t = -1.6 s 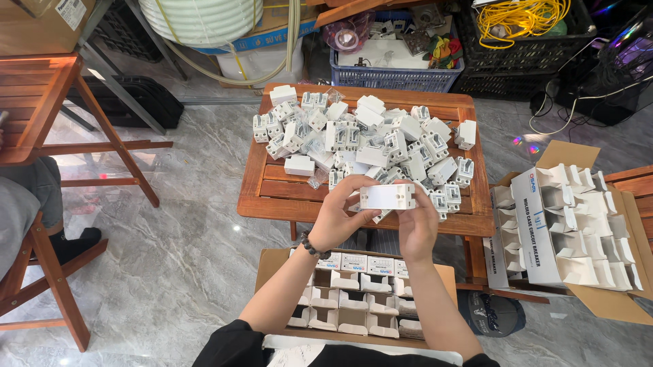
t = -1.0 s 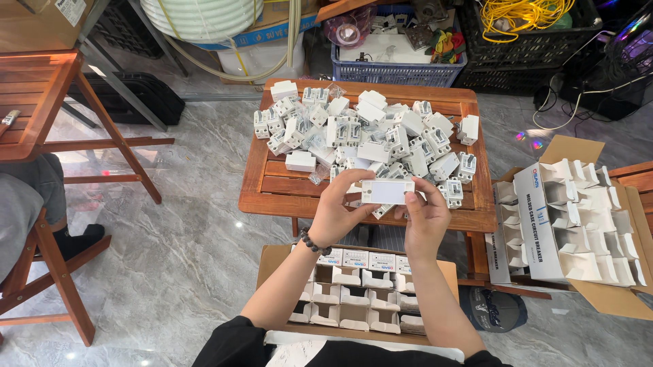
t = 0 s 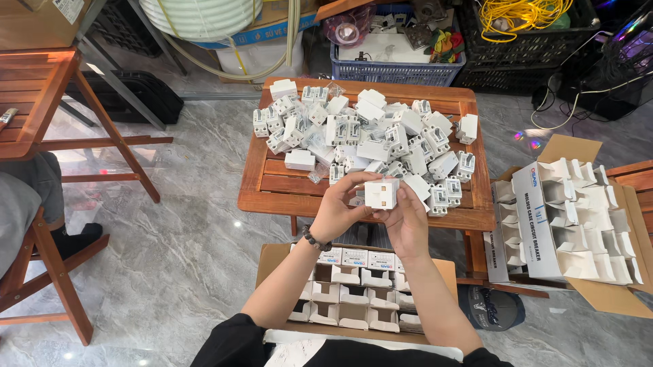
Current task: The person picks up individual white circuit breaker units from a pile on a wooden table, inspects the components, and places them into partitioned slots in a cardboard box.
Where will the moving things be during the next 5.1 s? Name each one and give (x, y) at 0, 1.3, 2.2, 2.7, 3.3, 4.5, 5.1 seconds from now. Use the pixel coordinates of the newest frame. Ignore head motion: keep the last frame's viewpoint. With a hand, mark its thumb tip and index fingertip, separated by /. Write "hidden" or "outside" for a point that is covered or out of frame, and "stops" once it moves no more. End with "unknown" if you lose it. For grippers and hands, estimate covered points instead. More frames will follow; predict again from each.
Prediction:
white circuit breaker: (381, 194) (382, 196) (359, 170) (362, 180) (344, 183) hidden hidden
left hand: (380, 206)/(376, 177) (382, 210)/(377, 183) (358, 177)/(350, 159) (366, 186)/(358, 164) (350, 195)/(344, 171) (351, 203)/(357, 192) (317, 198)/(322, 187)
right hand: (402, 192)/(391, 178) (432, 189)/(393, 181) (362, 206)/(362, 200) (362, 204)/(363, 187) (363, 196)/(369, 207) (356, 212)/(371, 205) (363, 198)/(374, 190)

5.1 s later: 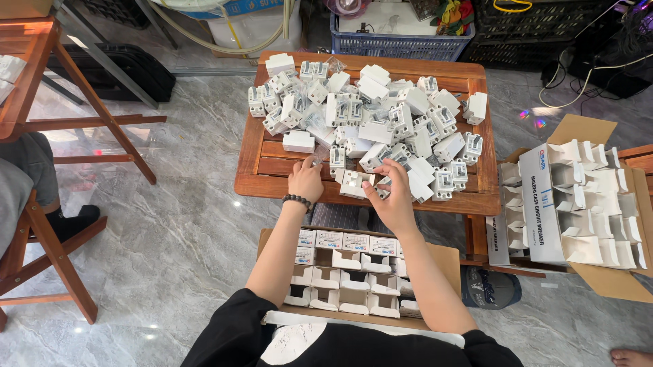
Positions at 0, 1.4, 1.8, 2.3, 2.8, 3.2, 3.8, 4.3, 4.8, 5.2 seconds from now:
small clear bag of screws: (317, 158) (373, 175) (371, 176) (378, 178) (382, 183) (381, 186) (384, 186) (381, 182) (377, 180) (372, 180)
left hand: (316, 180)/(321, 168) (377, 175)/(377, 171) (367, 172)/(365, 168) (368, 182)/(380, 168) (373, 186)/(378, 179) (375, 188)/(379, 180) (372, 188)/(377, 187) (373, 180)/(378, 173) (369, 176)/(365, 167) (364, 174)/(358, 156)
right hand: (363, 181)/(375, 173) (372, 180)/(380, 182) (382, 175)/(372, 172) (388, 174)/(387, 171) (393, 172)/(385, 175) (388, 177)/(386, 177) (393, 175)/(388, 173) (392, 176)/(387, 176) (382, 181)/(384, 178) (374, 184)/(376, 178)

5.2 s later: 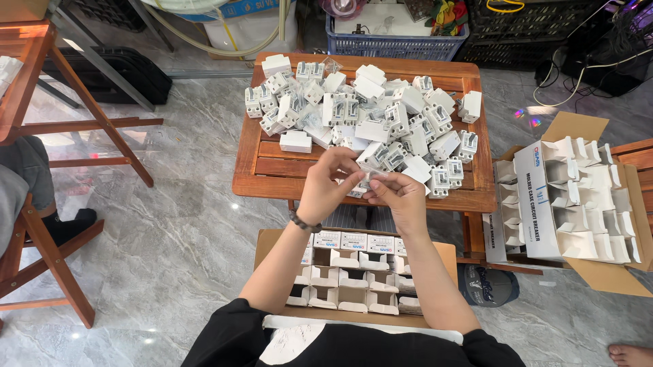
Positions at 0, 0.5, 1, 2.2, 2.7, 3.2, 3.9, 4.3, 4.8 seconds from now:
left hand: (362, 174)/(355, 155) (368, 187)/(375, 179) (367, 174)/(370, 169) (360, 177)/(356, 177) (361, 188)/(360, 187) (329, 172)/(339, 154) (347, 183)/(353, 163) (350, 174)/(354, 171) (347, 173)/(351, 171)
right hand: (372, 183)/(374, 177) (381, 179)/(381, 176) (388, 174)/(381, 168) (359, 194)/(370, 184) (361, 196)/(370, 183) (375, 189)/(370, 166) (368, 195)/(365, 172) stops

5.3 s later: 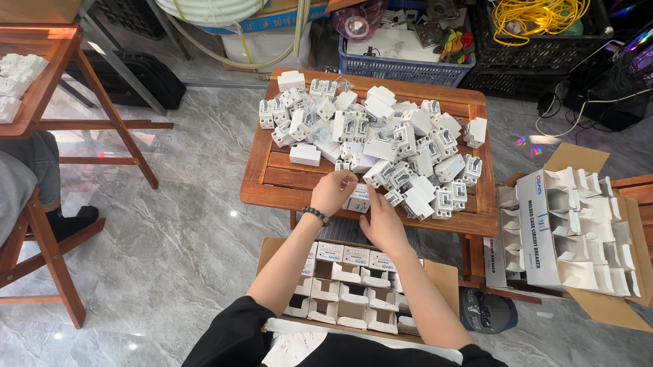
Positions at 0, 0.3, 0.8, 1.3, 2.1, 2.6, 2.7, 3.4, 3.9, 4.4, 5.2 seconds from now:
small white product box: (358, 199) (364, 204) (359, 208) (355, 277) (365, 288) (352, 268) (341, 273) stops
small white product box: (346, 272) (346, 272) (346, 272) (346, 272) (346, 272) (346, 272) (346, 272) (360, 266) (368, 214) (359, 197) (367, 198)
left hand: (353, 185)/(357, 181) (365, 192)/(369, 183) (353, 210)/(353, 185) (319, 258)/(316, 237) (316, 269)/(330, 238) (329, 268)/(337, 259) (320, 265)/(325, 267) (345, 268)/(346, 269) (351, 199)/(354, 201) (333, 189)/(352, 177) (335, 170)/(322, 140)
right hand: (363, 217)/(370, 185) (359, 223)/(370, 187) (363, 236)/(379, 191) (349, 306)/(338, 275) (359, 307)/(355, 280) (355, 304)/(354, 280) (354, 301)/(354, 277) (369, 288)/(369, 287) (370, 221)/(379, 209) (364, 202)/(372, 198) (361, 209)/(389, 168)

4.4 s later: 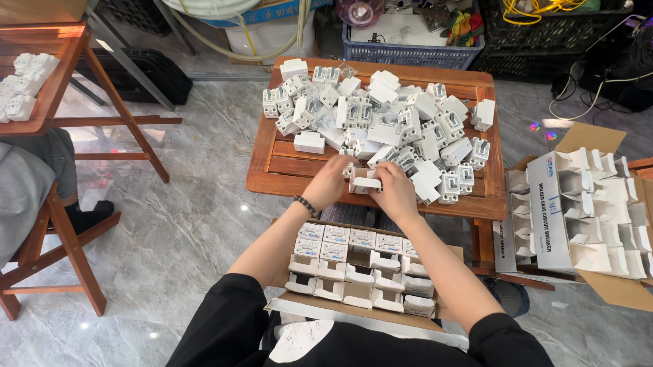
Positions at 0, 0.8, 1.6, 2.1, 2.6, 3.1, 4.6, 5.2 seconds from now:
white circuit breaker: (347, 153) (339, 142) (393, 185) (388, 189) (402, 193) (402, 192) (403, 193) (404, 202)
left hand: (338, 174)/(357, 162) (339, 155)/(326, 126) (390, 201)/(396, 171) (393, 189)/(386, 178) (383, 196)/(403, 172) (388, 200)/(398, 167) (394, 218)/(394, 166) (399, 232)/(388, 167)
right hand: (369, 187)/(377, 183) (366, 193)/(393, 152) (392, 194)/(405, 166) (375, 201)/(394, 181) (384, 192)/(408, 185) (378, 192)/(406, 184) (395, 188)/(410, 185) (418, 202)/(416, 194)

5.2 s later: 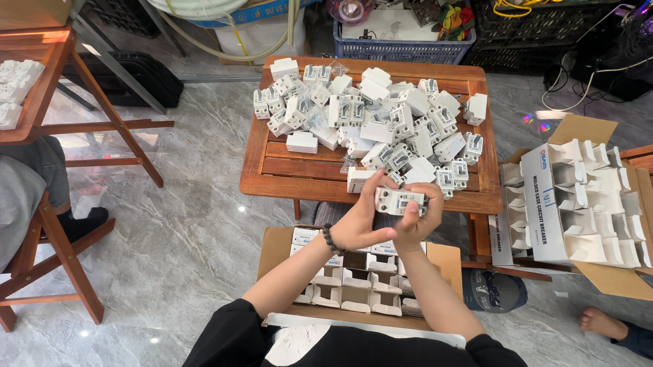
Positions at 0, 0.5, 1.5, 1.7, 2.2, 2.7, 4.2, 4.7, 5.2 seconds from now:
small white product box: (358, 180) (358, 180) hidden hidden hidden hidden hidden (362, 189) (358, 198)
white circuit breaker: (400, 202) (396, 201) (380, 195) (377, 193) (383, 189) (383, 185) (368, 174) (357, 167) (360, 170)
left hand: (396, 232)/(383, 167) (392, 212)/(388, 185) (382, 206)/(380, 178) (381, 206)/(383, 180) (376, 202)/(365, 163) (380, 205)/(371, 170) (366, 187)/(357, 165) (358, 175)/(349, 154) (368, 178)/(359, 157)
right hand: (414, 201)/(412, 193) (422, 203)/(408, 192) (367, 213)/(397, 180) (374, 205)/(397, 176) (396, 198)/(407, 180) (407, 195)/(404, 181) (374, 183)/(373, 163) (372, 181)/(367, 184) (366, 195)/(364, 179)

